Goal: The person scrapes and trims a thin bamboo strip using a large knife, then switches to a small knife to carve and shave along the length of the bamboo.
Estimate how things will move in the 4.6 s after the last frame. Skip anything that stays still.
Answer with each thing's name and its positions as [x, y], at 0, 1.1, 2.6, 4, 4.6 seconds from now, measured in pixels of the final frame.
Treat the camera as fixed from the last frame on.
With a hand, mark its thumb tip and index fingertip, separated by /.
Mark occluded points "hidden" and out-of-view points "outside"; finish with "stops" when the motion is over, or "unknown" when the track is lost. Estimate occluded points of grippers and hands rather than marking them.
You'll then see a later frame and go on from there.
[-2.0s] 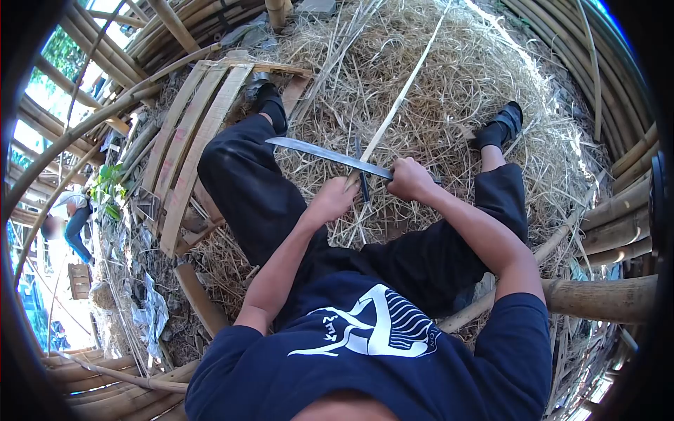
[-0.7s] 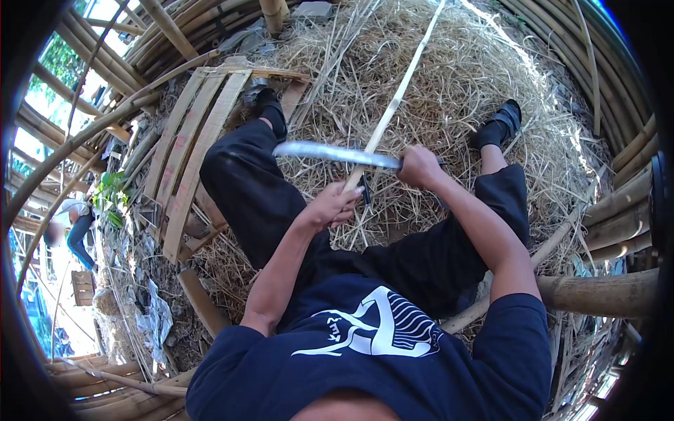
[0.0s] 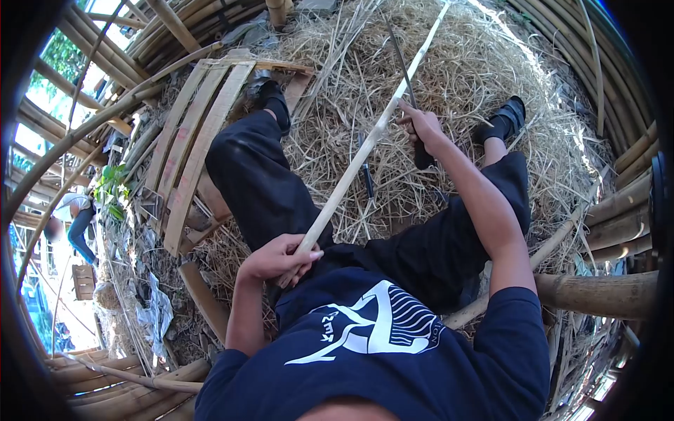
long thin bamboo strip: [360, 158] [352, 134] [362, 138] [358, 158] [360, 157]
large machete knife: [408, 84] [357, 130] [350, 145] [377, 119] [381, 123]
left hand: [318, 250]/[316, 256] [352, 170]/[340, 182] [350, 168]/[341, 173] [333, 207]/[325, 224] [337, 209]/[327, 225]
right hand: [401, 107]/[406, 125] [380, 166]/[393, 170] [391, 170]/[396, 169] [406, 140]/[414, 133] [412, 132]/[415, 121]

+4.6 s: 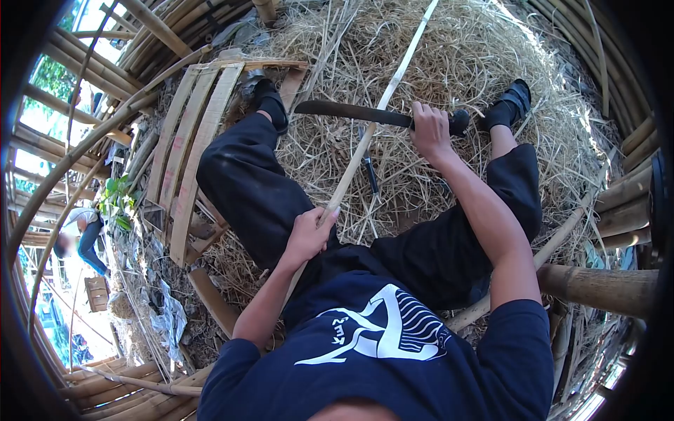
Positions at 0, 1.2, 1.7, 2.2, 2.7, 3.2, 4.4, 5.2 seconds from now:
long thin bamboo strip: [355, 161] [357, 147] [357, 147] [357, 147] [348, 164] [352, 159] [355, 157] [349, 164]
large machete knife: [379, 117] [386, 122] [385, 122] [379, 121] [359, 139] [377, 124] [388, 110] [360, 152]
left hand: [338, 211]/[329, 228] [379, 117]/[381, 111] [384, 116]/[380, 107] [332, 103]/[323, 102] [355, 185]/[350, 201] [353, 182]/[346, 194] [353, 190]/[348, 203] [344, 199]/[339, 220]
right hand: [413, 124]/[416, 113] [415, 125]/[415, 114] [414, 124]/[414, 114] [412, 130]/[414, 121] [398, 164]/[406, 157] [415, 148]/[421, 147] [417, 143]/[422, 143] [405, 149]/[410, 148]

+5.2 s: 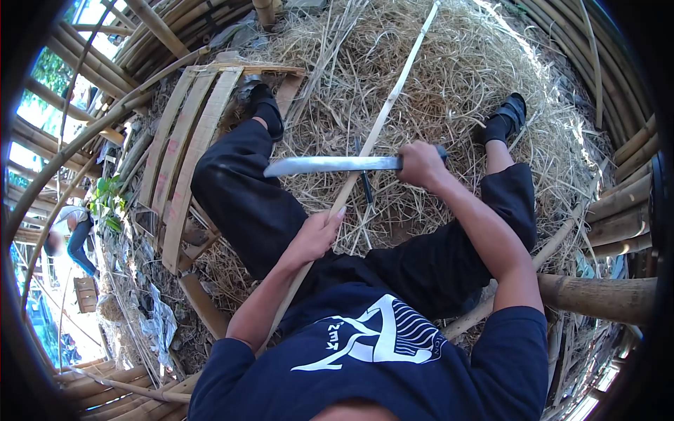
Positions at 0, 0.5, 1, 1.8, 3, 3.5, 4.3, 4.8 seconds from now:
long thin bamboo strip: [353, 179] [345, 175] [343, 171] [355, 172] [369, 135] [352, 154] [359, 170] [350, 165]
large machete knife: [358, 163] [359, 160] [408, 96] [407, 83] [352, 143] [388, 108] [408, 102] [400, 108]
left hand: [342, 211]/[336, 231] [334, 217]/[329, 234] [324, 237]/[317, 255] [331, 234]/[325, 237] [357, 158]/[356, 161] [340, 185]/[335, 195] [336, 214]/[330, 215] [317, 231]/[310, 232]
right hand: [403, 162]/[407, 160] [406, 160]/[410, 158] [423, 129]/[435, 134] [380, 113]/[391, 123] [392, 163]/[398, 162] [414, 145]/[420, 146] [432, 133]/[439, 133] [431, 138]/[437, 135]

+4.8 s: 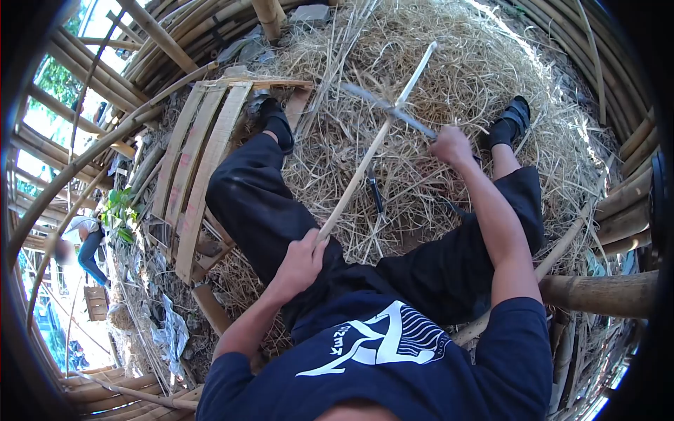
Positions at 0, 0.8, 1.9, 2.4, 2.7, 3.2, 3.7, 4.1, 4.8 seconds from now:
long thin bamboo strip: [358, 176] [357, 177] [358, 180] [370, 181] [367, 173] [361, 167] [356, 132] [369, 147] [339, 144]
large machete knife: [405, 118] [381, 140] [415, 102] [436, 92] [444, 89] [432, 69] [471, 18] [438, 64] [378, 94]
left hand: [328, 241]/[322, 242] [326, 241]/[320, 242] [312, 264]/[308, 262] [304, 279]/[302, 274] [295, 265]/[292, 261] [306, 261]/[296, 268] [297, 228]/[295, 245] [310, 232]/[302, 245] [296, 230]/[287, 250]
right hand: [437, 146]/[443, 143] [421, 160]/[426, 158] [446, 134]/[451, 134] [469, 109]/[474, 107] [474, 115]/[482, 118] [461, 99]/[468, 103] [490, 43]/[499, 45] [474, 96]/[481, 96] [425, 106]/[429, 104]

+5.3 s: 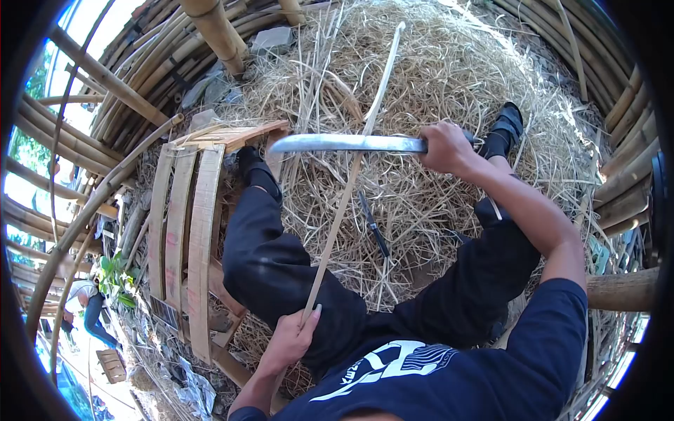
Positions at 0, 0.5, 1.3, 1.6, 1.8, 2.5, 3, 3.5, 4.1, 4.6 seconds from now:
long thin bamboo strip: [343, 205] [344, 209] [341, 211] [361, 195] [356, 191] [348, 228] [348, 245] [347, 245] [360, 240] [365, 226]
large machete knife: [375, 143] [364, 155] [373, 154] [403, 122] [401, 118] [401, 163] [380, 213] [378, 214] [387, 208] [392, 183]
left hand: [316, 313]/[312, 329] [319, 311]/[314, 327] [315, 313]/[310, 331] [322, 314]/[313, 332] [317, 320]/[306, 337] [319, 339]/[315, 358] [323, 335]/[320, 337] [325, 331]/[321, 333] [331, 331]/[326, 333] [331, 331]/[326, 333]
right hand: [424, 149]/[429, 147] [418, 167]/[425, 165] [426, 171]/[431, 170] [446, 136]/[451, 139] [441, 144]/[446, 142] [448, 173]/[453, 164] [429, 204]/[432, 197] [424, 209]/[427, 204] [427, 203]/[432, 201] [434, 183]/[436, 181]

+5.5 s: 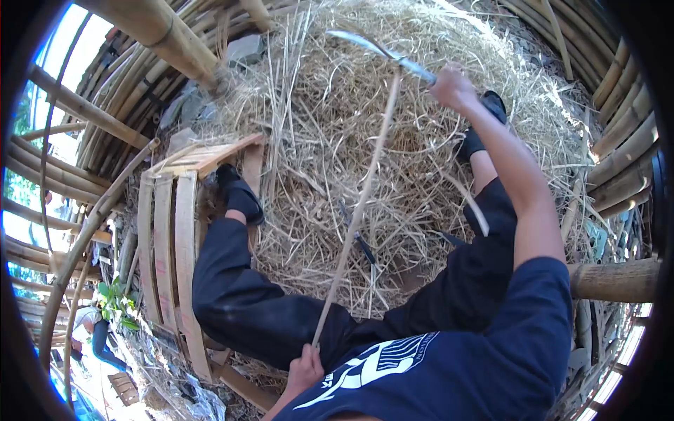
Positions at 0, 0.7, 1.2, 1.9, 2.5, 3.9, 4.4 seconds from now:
long thin bamboo strip: [356, 219] [340, 202] [345, 220] [318, 231] [288, 254] [317, 274] [318, 271]
large machete knife: [405, 63] [482, 57] [405, 115] [389, 251] stops
small black-handled knife: [359, 239] [359, 239] [359, 239] [359, 239] [359, 239] [409, 137] [373, 116]
left hand: [317, 350]/[313, 353] [313, 351]/[308, 350] [315, 351]/[314, 352] [308, 344]/[311, 355] [289, 242]/[302, 261] [315, 207]/[334, 229] [316, 206]/[333, 228]
right hand: [436, 81]/[440, 84] [470, 71]/[478, 80] [427, 130]/[438, 122] [356, 144]/[378, 156] [348, 215]/[353, 210] [431, 126]/[423, 127] [362, 96]/[367, 108]

